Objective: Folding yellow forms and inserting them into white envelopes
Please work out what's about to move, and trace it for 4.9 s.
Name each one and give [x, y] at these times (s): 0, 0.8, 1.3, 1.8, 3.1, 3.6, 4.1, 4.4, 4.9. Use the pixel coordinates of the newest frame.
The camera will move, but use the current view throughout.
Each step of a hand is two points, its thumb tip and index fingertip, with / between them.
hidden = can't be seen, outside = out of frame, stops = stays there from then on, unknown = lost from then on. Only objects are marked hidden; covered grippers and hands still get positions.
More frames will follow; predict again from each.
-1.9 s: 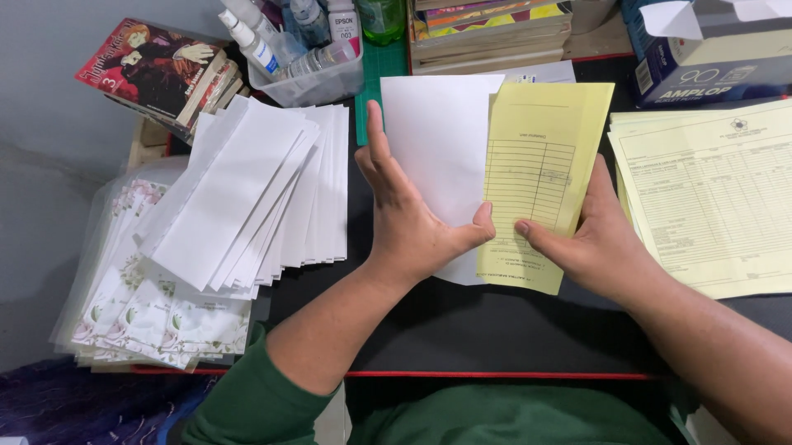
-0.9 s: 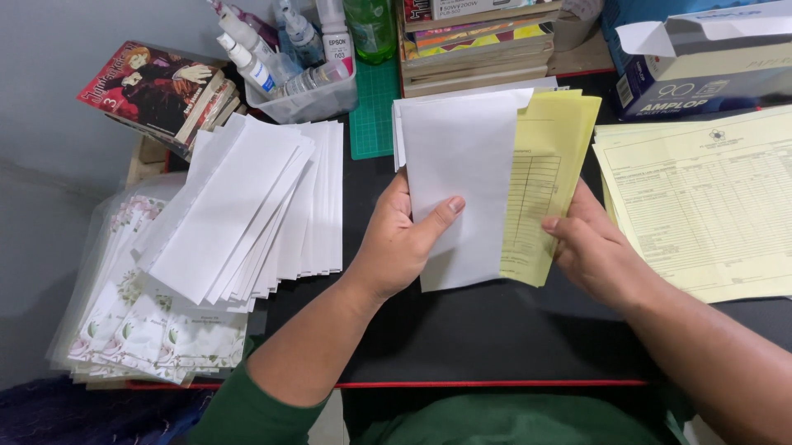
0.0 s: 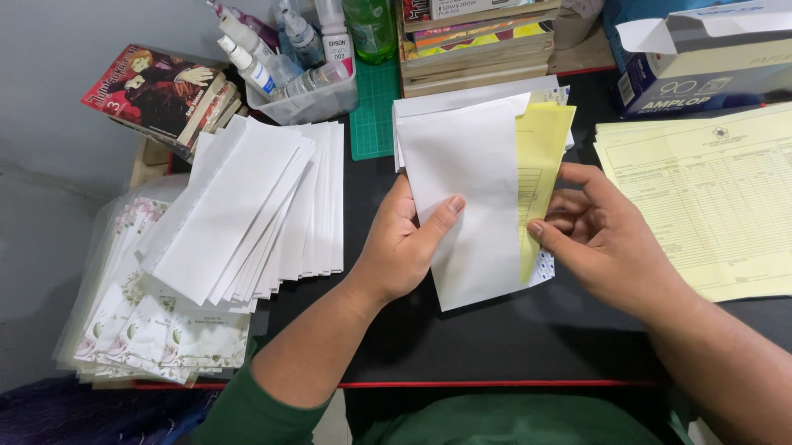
yellow form: [540, 185] [540, 214] [528, 220] hidden hidden hidden hidden hidden hidden
white envelope: [468, 204] [464, 220] [480, 222] [485, 225] [486, 258] [490, 259] [499, 259] [490, 263] [450, 282]
left hand: [457, 201]/[456, 168] [444, 196]/[447, 158] [460, 196]/[460, 148] [479, 210]/[463, 150] [504, 278]/[497, 206] [492, 319]/[516, 213] [498, 320]/[542, 208] [486, 318]/[537, 204] [452, 335]/[468, 223]
right hand: [533, 230]/[540, 180] [555, 212]/[548, 190] [531, 225]/[522, 205] [531, 230]/[513, 203] [525, 294]/[517, 235] [544, 277]/[535, 239] [571, 249]/[548, 235] [567, 242]/[563, 217] [574, 217]/[573, 184]

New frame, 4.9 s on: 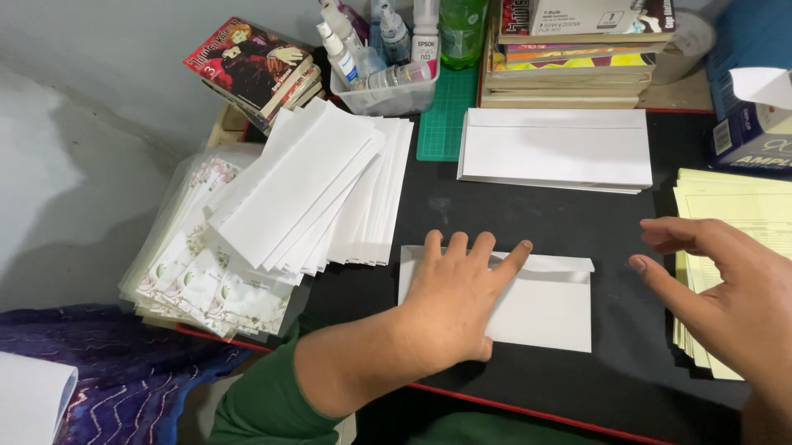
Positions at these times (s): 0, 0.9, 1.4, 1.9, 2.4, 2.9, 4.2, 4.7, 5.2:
white envelope: [497, 298] [489, 294] [319, 148] [329, 180] [305, 186] stops
yellow form: [742, 216] [742, 216] [742, 216] outside [791, 304] [678, 309] [547, 269] [564, 263] [570, 268]
left hand: [485, 351]/[524, 244] [489, 354]/[519, 228] [341, 208]/[266, 88] [328, 182]/[309, 117] [508, 301]/[567, 226] [487, 303]/[512, 265] [518, 318]/[540, 258] [528, 322]/[542, 249] [527, 318]/[542, 245]
right hand: [643, 260]/[647, 226] [625, 257]/[633, 218] [630, 261]/[647, 207] [672, 328]/[722, 316] [629, 369]/[611, 334] outside [647, 272]/[615, 261] [645, 254]/[676, 195] [661, 268]/[711, 216]

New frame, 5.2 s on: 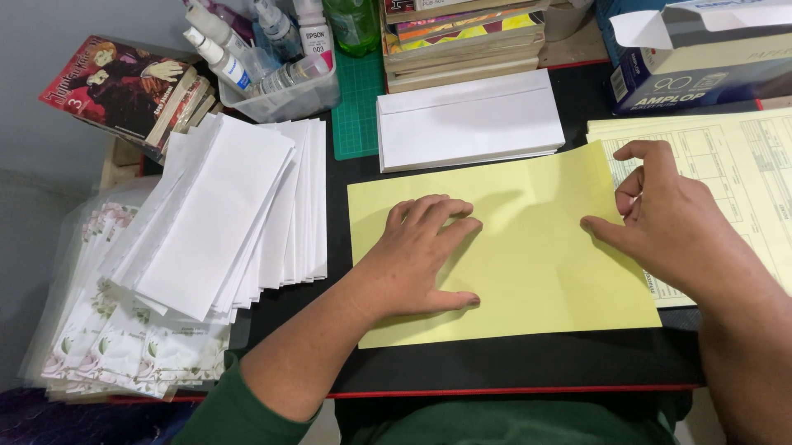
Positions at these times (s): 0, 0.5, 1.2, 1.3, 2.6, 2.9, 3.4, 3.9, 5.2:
yellow form: [501, 250] [477, 254] [462, 254] stops
left hand: [475, 304]/[476, 227] [477, 295]/[475, 210] [503, 298]/[481, 202] [502, 297]/[482, 200] [499, 316]/[479, 197] stops
right hand: [588, 226]/[623, 167] [551, 260]/[528, 234] [514, 283]/[498, 257] [515, 285]/[494, 242] [519, 244]/[515, 177] [546, 257]/[525, 195] [626, 373]/[563, 320] [547, 220]/[533, 163] [530, 244]/[535, 200]

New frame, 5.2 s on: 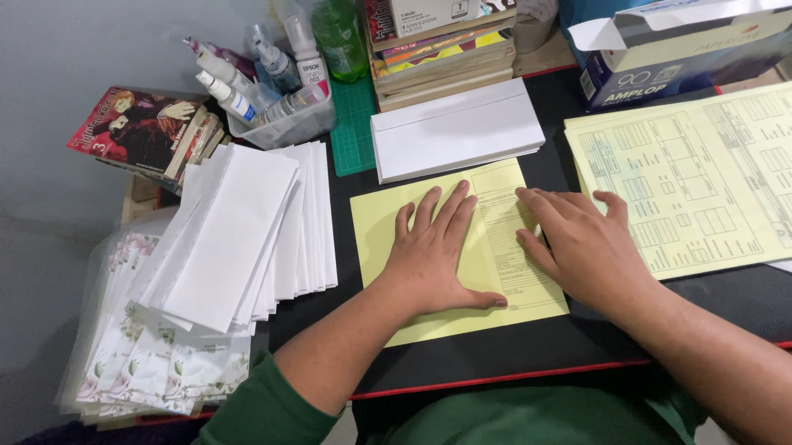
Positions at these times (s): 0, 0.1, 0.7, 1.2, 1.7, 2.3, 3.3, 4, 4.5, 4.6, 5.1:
yellow form: [458, 252] [460, 250] [484, 237] [493, 251] [481, 250] [468, 250] stops
left hand: [506, 305]/[472, 196] [508, 304]/[472, 200] [449, 234]/[386, 133] [418, 270]/[420, 240] [470, 303]/[479, 236] [472, 277]/[474, 205] [477, 294]/[471, 211] stops
right hand: [524, 236]/[523, 195] [520, 230]/[521, 192] [549, 227]/[545, 217] [580, 273]/[569, 273] [535, 248]/[504, 215] [498, 250]/[502, 229] [517, 291]/[522, 231] [529, 263]/[517, 199] [564, 415]/[527, 384] [555, 403]/[523, 384] [500, 281]/[508, 198]

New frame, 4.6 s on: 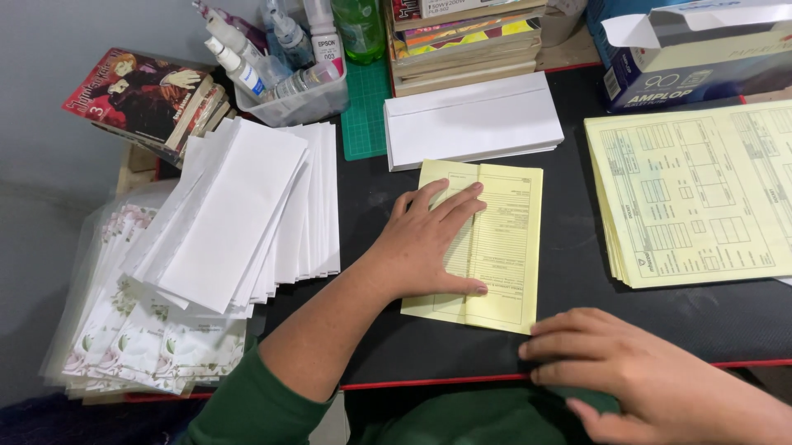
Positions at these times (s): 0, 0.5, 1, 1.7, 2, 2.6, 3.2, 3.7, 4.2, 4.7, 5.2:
yellow form: [475, 246] [474, 245] [481, 237] [474, 252] [483, 254] [505, 247] [509, 248] [513, 248] stops
left hand: [485, 293]/[484, 204] [487, 292]/[483, 205] [491, 278]/[469, 162] [378, 161]/[411, 157] [442, 229]/[416, 164] [464, 202]/[449, 207] [507, 284]/[513, 240] [507, 278]/[518, 255] [513, 284]/[514, 235] [519, 291]/[501, 195] [494, 241]/[485, 181]
right hand: [561, 404]/[528, 383] [510, 277]/[524, 193] [526, 242]/[516, 199] [535, 242]/[525, 244] [546, 246]/[523, 251] [528, 279]/[520, 253] [551, 302]/[530, 235] [531, 274]/[513, 217] stops

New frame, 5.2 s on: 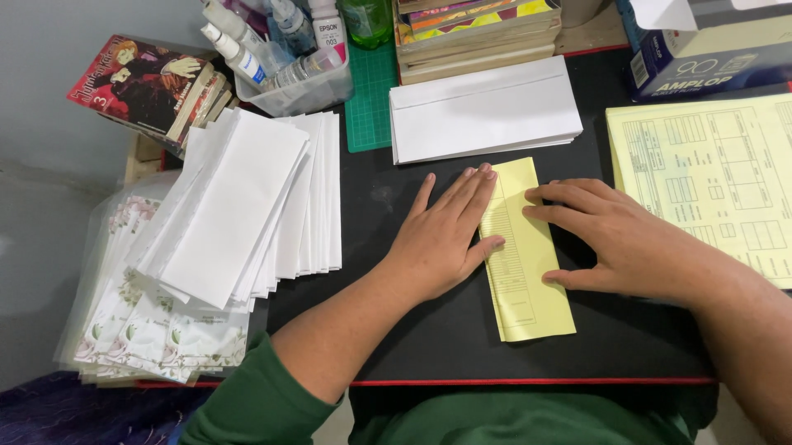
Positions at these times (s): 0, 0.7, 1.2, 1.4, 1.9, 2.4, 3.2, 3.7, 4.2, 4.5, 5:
yellow form: [525, 250] [523, 250] [523, 250] [523, 251] [521, 250] [521, 250] [514, 217] [597, 161] [636, 229] [633, 183] [607, 143]
white envelope: [485, 108] [485, 108] [485, 108] [485, 108] [485, 108] [485, 108] [485, 108] [485, 108] [481, 112] [488, 144] [498, 247]
left hand: [502, 240]/[494, 175] [509, 326]/[492, 174] [510, 328]/[488, 171] [509, 335]/[490, 171] [520, 325]/[499, 188] [536, 313]/[495, 172] [497, 219]/[482, 165] [456, 167]/[462, 153] [439, 155]/[455, 144] [445, 176]/[460, 190] [475, 243]/[468, 200]
right hand: [543, 281]/[523, 215] [544, 276]/[522, 214] [512, 267]/[472, 221] [506, 253]/[494, 189] [535, 239]/[533, 213] [535, 237]/[537, 179] [555, 217]/[571, 139] [580, 201]/[575, 170] [633, 193]/[616, 170] [757, 137]/[663, 135] [627, 157]/[634, 101]

